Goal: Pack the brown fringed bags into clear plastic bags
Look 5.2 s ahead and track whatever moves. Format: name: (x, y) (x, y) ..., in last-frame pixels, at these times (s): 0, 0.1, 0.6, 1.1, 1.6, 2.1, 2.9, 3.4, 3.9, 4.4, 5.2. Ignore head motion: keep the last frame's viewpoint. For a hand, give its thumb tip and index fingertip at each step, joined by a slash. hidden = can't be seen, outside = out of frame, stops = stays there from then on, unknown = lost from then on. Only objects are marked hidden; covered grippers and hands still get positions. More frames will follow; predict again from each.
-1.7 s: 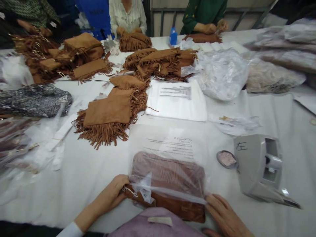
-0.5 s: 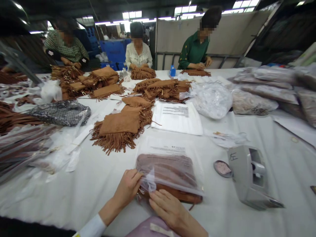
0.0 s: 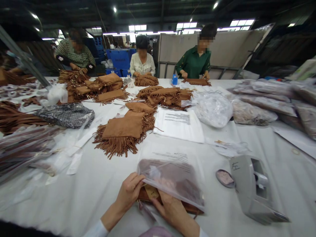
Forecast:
brown fringed bag: (169, 185) (169, 184) (170, 184) (164, 186) (165, 186) (166, 185) (169, 162) (171, 150) (169, 162) (159, 176) (159, 176)
clear plastic bag: (170, 174) (170, 173) (170, 173) (165, 176) (167, 179) (167, 180) (169, 166) (170, 158) (169, 176) (160, 204) (156, 212)
left hand: (142, 180)/(146, 178) (142, 180)/(146, 178) (142, 180)/(147, 174) (133, 199)/(137, 190) (132, 197)/(134, 187) (131, 193)/(129, 196) unknown
right hand: (154, 197)/(152, 179) (154, 199)/(151, 182) (155, 191)/(151, 180) (169, 203)/(166, 189) (206, 211)/(202, 205) (203, 224)/(202, 215) unknown

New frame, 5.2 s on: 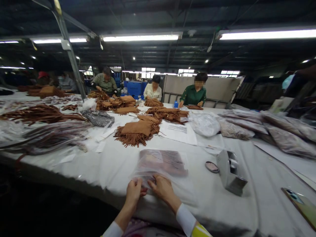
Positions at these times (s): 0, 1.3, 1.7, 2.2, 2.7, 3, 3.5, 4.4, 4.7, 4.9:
left hand: (144, 178)/(142, 182) (128, 177)/(128, 181) (132, 176)/(130, 167) (125, 179)/(129, 179) (149, 181)/(154, 184) (152, 186)/(150, 187) (158, 186)/(156, 190) (170, 197)/(178, 182) (172, 201)/(176, 185) (166, 194)/(169, 184)
right hand: (150, 180)/(153, 180) (160, 173)/(154, 169) (153, 178)/(150, 170) (151, 170)/(146, 162) (170, 182)/(165, 175) (170, 184)/(167, 174) (198, 215)/(200, 204) (202, 222)/(195, 214) (192, 198)/(186, 188) (173, 184)/(167, 177)

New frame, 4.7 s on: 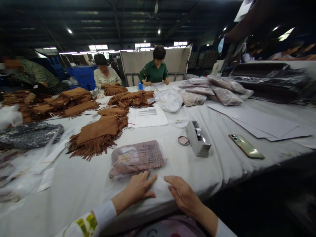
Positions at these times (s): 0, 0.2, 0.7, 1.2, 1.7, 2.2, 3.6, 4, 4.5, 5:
brown fringed bag: (137, 159) (137, 159) (137, 159) (137, 159) (137, 171) (137, 169) (137, 175) stops
clear plastic bag: (137, 172) (137, 171) (138, 174) (141, 181) (139, 174) (139, 172) (137, 178) stops
piece of clear tape: hidden hidden hidden hidden hidden hidden hidden hidden (205, 144) (209, 154)
left hand: (155, 198)/(156, 177) (147, 196)/(148, 181) (89, 202)/(98, 186) (104, 210)/(115, 206) (108, 181)/(110, 190) (102, 176)/(104, 182) (161, 195)/(161, 173) (159, 194)/(161, 175) stops
right hand: (171, 189)/(164, 181) (151, 182)/(143, 178) (180, 180)/(173, 170) (175, 191)/(167, 187) (169, 170)/(168, 171) (169, 163)/(170, 169) (171, 166)/(172, 164) (203, 150)/(202, 149) (209, 142)/(208, 146) (209, 152)/(208, 158)

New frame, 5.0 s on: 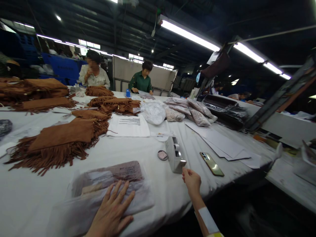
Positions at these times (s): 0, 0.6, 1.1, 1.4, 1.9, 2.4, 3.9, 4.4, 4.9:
piece of clear tape: (183, 169) (147, 187) (130, 178) (135, 171) hidden hidden hidden hidden hidden
piece of clear tape: hidden hidden hidden hidden hidden hidden (184, 171) (106, 186) (76, 197)
left hand: (129, 214)/(135, 192) (129, 215)/(133, 191) (129, 214)/(133, 192) (128, 213)/(133, 192) (120, 216)/(125, 192) (66, 200)/(58, 196) (53, 223)/(72, 203) (67, 200)/(65, 207) (64, 199)/(64, 205)
right hand: (184, 166)/(182, 172) (149, 185)/(149, 190) (133, 180)/(133, 183) (132, 167)/(135, 164) (123, 178)/(128, 186) (124, 178)/(128, 186) (184, 169)/(182, 176) (109, 184)/(110, 189) (82, 194)/(83, 197)

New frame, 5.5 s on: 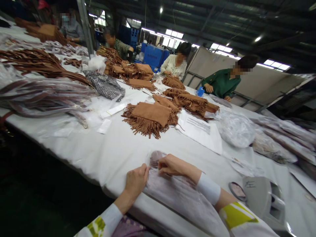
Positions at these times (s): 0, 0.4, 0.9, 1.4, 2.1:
left hand: (148, 167)/(145, 171) (148, 168)/(145, 172) (148, 167)/(145, 172) (147, 167)/(145, 172) (146, 167)/(145, 161)
right hand: (160, 173)/(161, 171) (160, 174)/(161, 176) (158, 174)/(158, 173) (178, 159)/(181, 154) (214, 186)/(216, 179)

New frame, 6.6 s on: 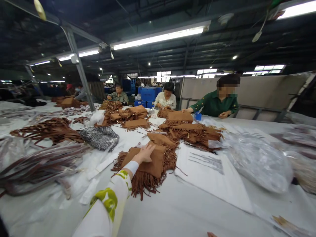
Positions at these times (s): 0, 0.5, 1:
brown fringed bag: (143, 162) (149, 166) outside
left hand: (151, 162)/(155, 147) (156, 170)/(160, 169) outside

